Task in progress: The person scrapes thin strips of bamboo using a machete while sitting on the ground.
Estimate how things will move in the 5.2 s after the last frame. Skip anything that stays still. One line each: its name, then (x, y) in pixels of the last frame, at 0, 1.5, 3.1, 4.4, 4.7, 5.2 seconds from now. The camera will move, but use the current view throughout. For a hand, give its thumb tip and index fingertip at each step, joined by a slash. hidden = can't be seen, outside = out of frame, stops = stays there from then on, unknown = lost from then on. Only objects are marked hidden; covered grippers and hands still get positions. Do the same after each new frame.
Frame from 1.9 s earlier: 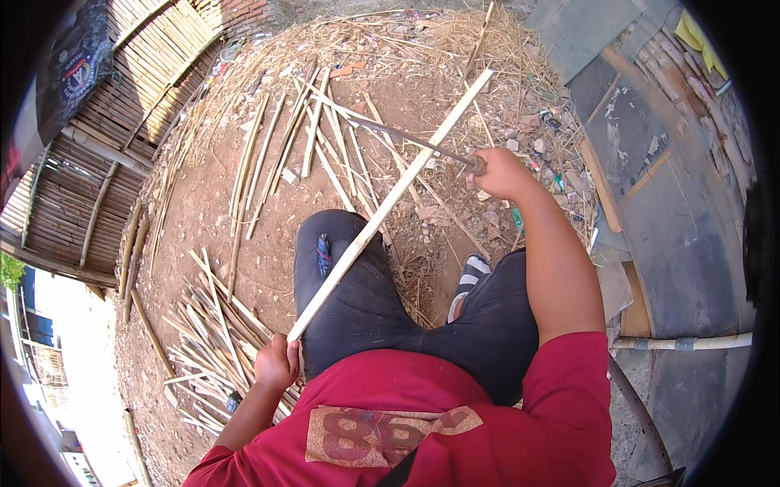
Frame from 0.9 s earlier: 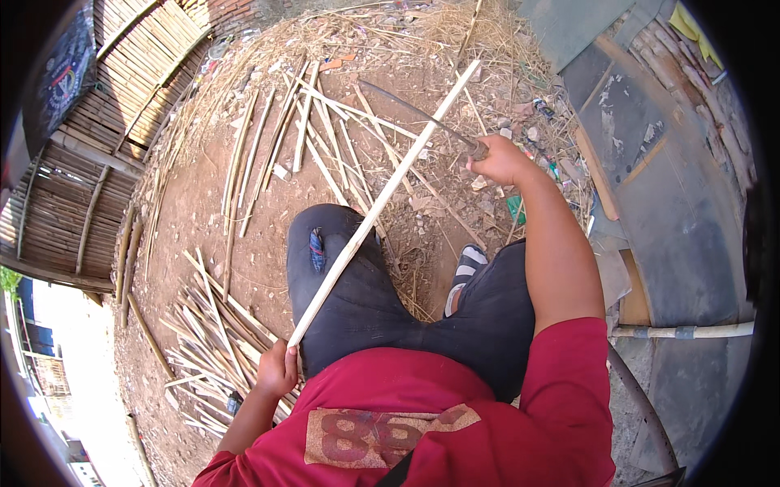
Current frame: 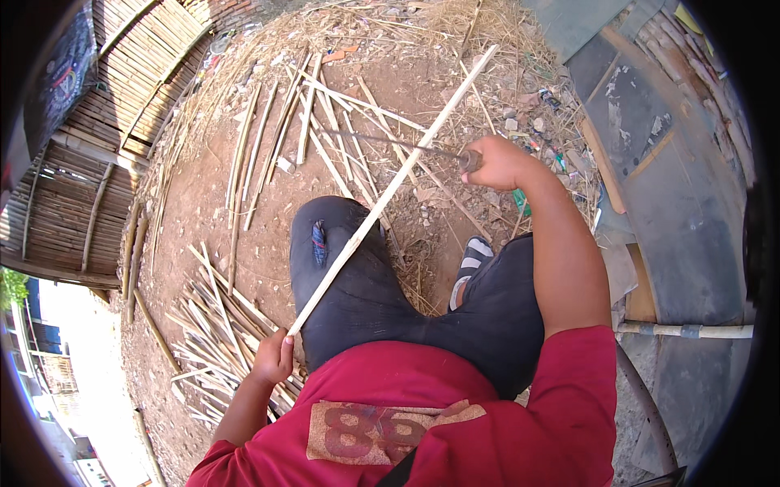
long bamboo strip: (391, 189) (368, 178) (391, 191) (393, 198) (379, 201) (373, 195)
machete: (400, 144) (433, 98) (452, 87) (436, 95) (358, 199) (343, 206)
left hand: (289, 337)/(286, 347) (285, 336)/(288, 356) (294, 339)/(289, 348) (293, 343)/(286, 350) (282, 356)/(276, 361) (286, 351)/(279, 358)
right hand: (470, 179)/(469, 165) (468, 163)/(469, 154) (484, 151)/(484, 140) (471, 152)/(478, 140) (435, 197)/(439, 167) (421, 192)/(425, 164)

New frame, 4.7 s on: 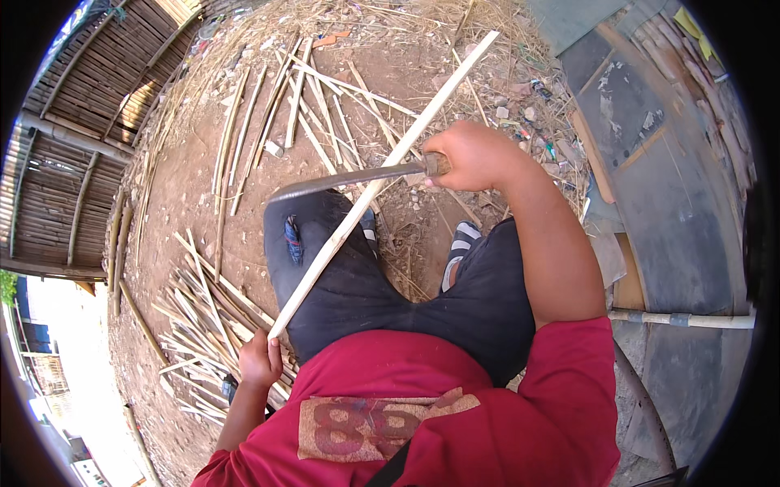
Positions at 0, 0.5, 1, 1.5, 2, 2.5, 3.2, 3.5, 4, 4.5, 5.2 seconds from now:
long bamboo strip: (378, 181) (373, 175) (362, 164) (374, 161) (372, 162) (369, 159) (371, 153) (370, 153) (371, 152) (374, 156) (362, 162)
machete: (360, 177) (345, 182) (347, 107) (358, 124) (395, 88) (413, 66) (329, 160) (386, 73) (400, 74) (367, 125) (395, 76)
left hand: (274, 338)/(268, 343) (278, 333)/(271, 341) (279, 343)/(275, 354) (284, 329)/(277, 338) (287, 323)/(280, 333) stops
right hand: (439, 178)/(443, 148) (427, 172)/(430, 144) (422, 129)/(425, 108) (435, 139)/(431, 121) (452, 137)/(454, 117) (452, 121)/(456, 102) (412, 161)/(406, 139) (439, 118)/(440, 99) (440, 134)/(447, 118) (442, 143)/(440, 125) (441, 130)/(443, 114)

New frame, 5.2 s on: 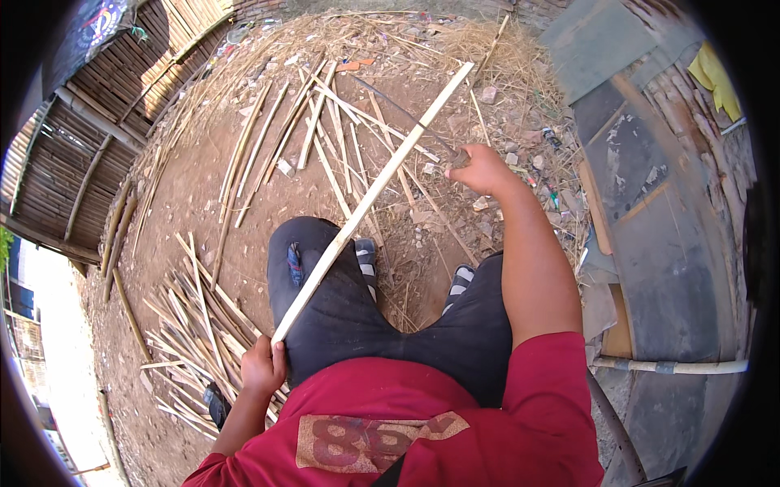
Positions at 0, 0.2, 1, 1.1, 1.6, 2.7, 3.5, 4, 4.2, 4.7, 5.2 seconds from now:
machete: (411, 118) (355, 181) (433, 113) (418, 111) (440, 94) (391, 136) (347, 182) (413, 118) (408, 133) (413, 126) (396, 139)
right hand: (449, 176)/(452, 160) (428, 204)/(427, 183) (459, 176)/(464, 166) (455, 174)/(459, 160) (457, 165)/(469, 149) (434, 183)/(438, 162) (420, 204)/(417, 181) (454, 163)/(463, 143) (453, 173)/(463, 154) (454, 178)/(460, 160) (438, 187)/(442, 176)

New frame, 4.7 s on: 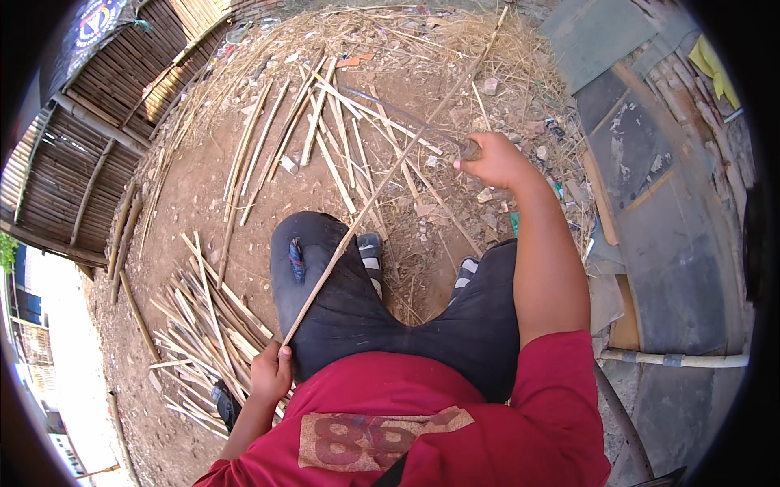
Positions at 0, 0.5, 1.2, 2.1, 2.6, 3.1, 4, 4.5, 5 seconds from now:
long bamboo strip: (378, 192) (364, 189) (368, 188) (364, 173) (364, 181) (367, 183) (365, 183) (363, 168) (367, 171)
machete: (412, 118) (396, 132) (398, 114) (356, 162) (359, 166) (348, 181) (384, 141) (376, 133) (410, 99)
left hand: (289, 347)/(281, 360) (283, 342)/(282, 358) (282, 342)/(281, 357) (275, 337)/(277, 358) stops
right hand: (455, 169)/(461, 151) (440, 179)/(444, 168) (443, 166)/(446, 143) (422, 186)/(429, 165) (433, 183)/(435, 165) (440, 172)/(435, 154) (468, 155)/(471, 139) (461, 157)/(463, 140) (471, 147)/(472, 127)

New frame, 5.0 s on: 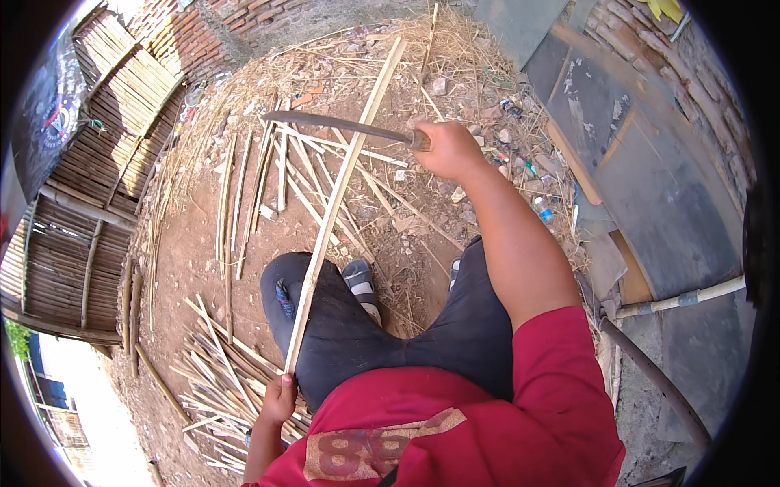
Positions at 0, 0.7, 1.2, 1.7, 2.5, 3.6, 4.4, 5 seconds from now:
machete: (350, 125) (375, 112) (356, 127) (341, 150) (352, 128) (349, 133) (376, 104) (363, 122)
right hand: (419, 154)/(416, 134) (432, 146)/(432, 127) (429, 142)/(431, 125) (419, 152)/(417, 135) (417, 156)/(416, 136) (418, 156)/(418, 138) (422, 145)/(430, 131) (419, 157)/(418, 140)

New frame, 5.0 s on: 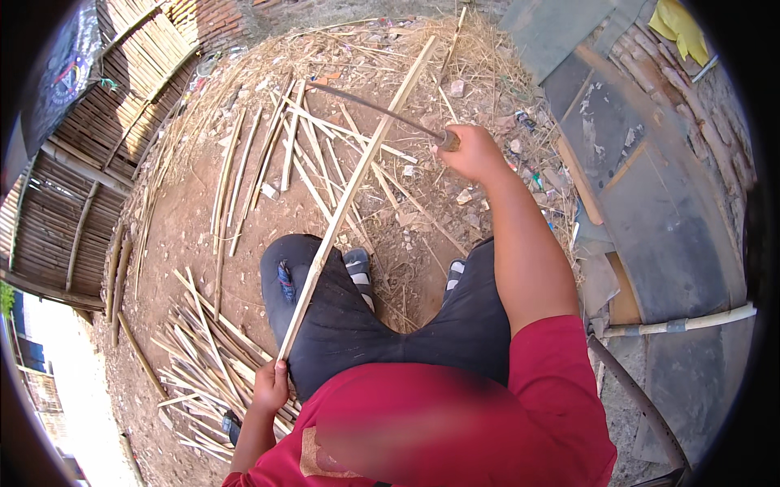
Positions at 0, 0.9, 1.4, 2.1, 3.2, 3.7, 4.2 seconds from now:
machete: (386, 112) (335, 165) (358, 126) (338, 178) (362, 128) (371, 131) (349, 152)
right hand: (438, 154)/(438, 138) (415, 175)/(409, 155) (423, 161)/(424, 136) (420, 176)/(417, 163) (419, 169)/(420, 152) (422, 168)/(424, 149) (416, 181)/(415, 162)

